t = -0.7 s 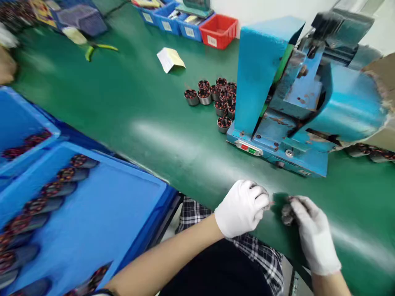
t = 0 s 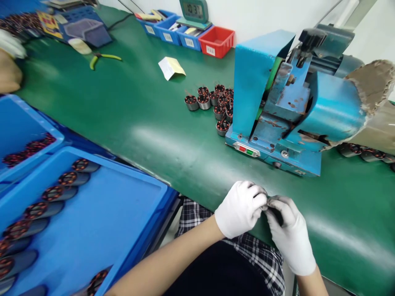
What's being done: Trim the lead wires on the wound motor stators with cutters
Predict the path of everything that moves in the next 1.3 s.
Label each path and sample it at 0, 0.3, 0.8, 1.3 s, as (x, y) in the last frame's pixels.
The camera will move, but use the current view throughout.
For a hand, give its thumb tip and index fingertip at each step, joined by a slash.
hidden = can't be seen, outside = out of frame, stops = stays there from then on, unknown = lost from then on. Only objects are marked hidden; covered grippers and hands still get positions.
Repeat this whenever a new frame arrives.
copper-wound motor stator: (262, 202) (257, 200) (253, 197) (263, 214)
left hand: (262, 206)/(265, 204) (260, 206)/(264, 197) (256, 216)/(259, 191) (271, 231)/(279, 216)
right hand: (271, 210)/(267, 205) (270, 205)/(264, 203) (268, 203)/(261, 200) (284, 216)/(279, 221)

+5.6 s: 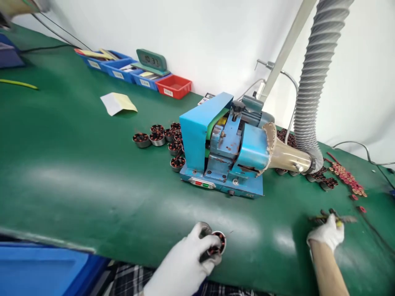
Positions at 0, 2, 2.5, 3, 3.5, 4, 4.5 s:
copper-wound motor stator: (177, 164) (177, 164) (173, 162) (172, 225) (206, 240) (200, 245) (208, 241)
yellow-handled cutters: (333, 220) hidden hidden hidden (321, 219) stops
left hand: (211, 255)/(220, 248) (206, 229)/(206, 233) (180, 173)/(173, 155) (192, 229)/(184, 207) (215, 245)/(215, 210) (213, 252)/(214, 216) (223, 253)/(217, 209)

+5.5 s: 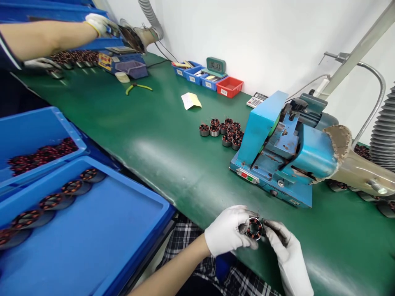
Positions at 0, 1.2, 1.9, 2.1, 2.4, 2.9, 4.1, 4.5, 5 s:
left hand: (259, 251)/(251, 233) (262, 250)/(257, 223) (260, 247)/(257, 221) (261, 247)/(261, 216) (261, 248)/(260, 218) (256, 249)/(257, 222) (250, 233)/(255, 223) (246, 233)/(255, 224) (253, 236)/(252, 221)
right hand: (265, 230)/(261, 225) (263, 232)/(262, 223) (273, 228)/(273, 217) (258, 234)/(258, 224) (266, 231)/(263, 233) (266, 235)/(265, 228) (257, 242)/(255, 245) (259, 248)/(258, 249) (259, 237)/(257, 245)

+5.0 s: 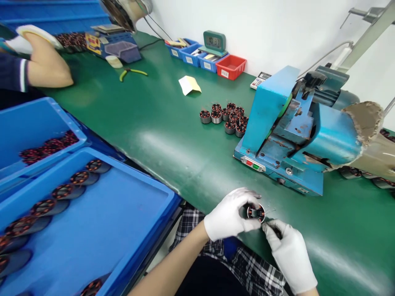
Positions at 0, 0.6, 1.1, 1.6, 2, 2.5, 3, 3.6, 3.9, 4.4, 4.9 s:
copper-wound motor stator: (256, 214) (270, 227) (255, 213) (259, 217) (261, 219) (263, 221) (261, 219) (262, 219) (254, 214) (270, 223) (278, 244)
left hand: (260, 224)/(259, 210) (268, 246)/(282, 220) (262, 229)/(260, 208) (270, 245)/(276, 198) (263, 224)/(266, 219) (264, 222)/(266, 220) (264, 222)/(266, 222) (261, 224)/(267, 221) (258, 237)/(263, 206) (273, 244)/(285, 224) (275, 254)/(290, 228)
right hand: (266, 225)/(264, 231) (278, 220)/(270, 209) (292, 223)/(283, 216) (266, 228)/(258, 205) (267, 219)/(264, 229) (271, 223)/(269, 221) (288, 228)/(289, 222) (273, 226)/(267, 222) (270, 219)/(265, 217) (290, 228)/(284, 234) (298, 240)/(290, 245)

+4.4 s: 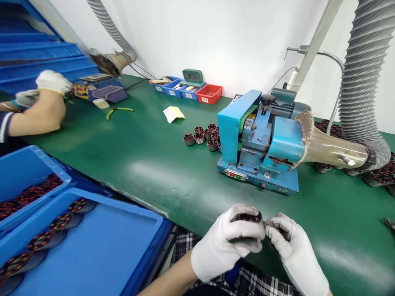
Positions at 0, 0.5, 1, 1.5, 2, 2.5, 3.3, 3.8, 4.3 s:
copper-wound motor stator: (248, 224) (254, 237) (249, 241) (246, 229) (240, 226) (247, 226) (257, 226) (257, 233) (259, 231)
yellow-handled cutters: (391, 226) (391, 226) (391, 226) (391, 226) (391, 226) (347, 228) (275, 234) (256, 246) (257, 244)
left hand: (253, 243)/(260, 222) (255, 252)/(261, 223) (252, 256)/(262, 233) (246, 233)/(251, 219) (243, 239)/(243, 217) (261, 243)/(265, 224) (249, 227)/(251, 227) stops
right hand: (267, 225)/(264, 233) (269, 233)/(267, 240) (266, 233)/(264, 238) (252, 221)/(255, 234) (318, 213)/(315, 212) (341, 230)/(355, 233) (273, 244)/(273, 238) (257, 260)/(258, 253) (258, 257)/(257, 251)

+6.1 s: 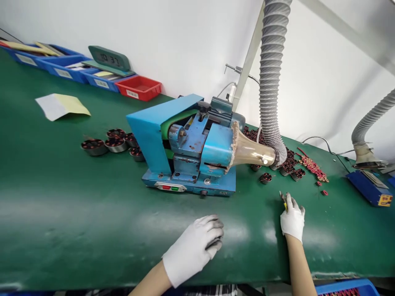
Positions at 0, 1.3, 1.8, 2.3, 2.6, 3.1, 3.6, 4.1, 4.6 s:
copper-wound motor stator: (138, 154) (136, 152) (126, 234) (179, 251) (182, 247) (182, 247) (178, 246) (181, 247) (180, 243)
yellow-handled cutters: (285, 203) hidden hidden (265, 201) stops
left hand: (218, 242)/(224, 238) (145, 160)/(132, 144) (137, 248)/(137, 217) (182, 264)/(186, 223) (193, 261)/(188, 225) (191, 263)/(190, 225) (188, 259)/(188, 221) (190, 268)/(188, 225) (193, 257)/(187, 222)

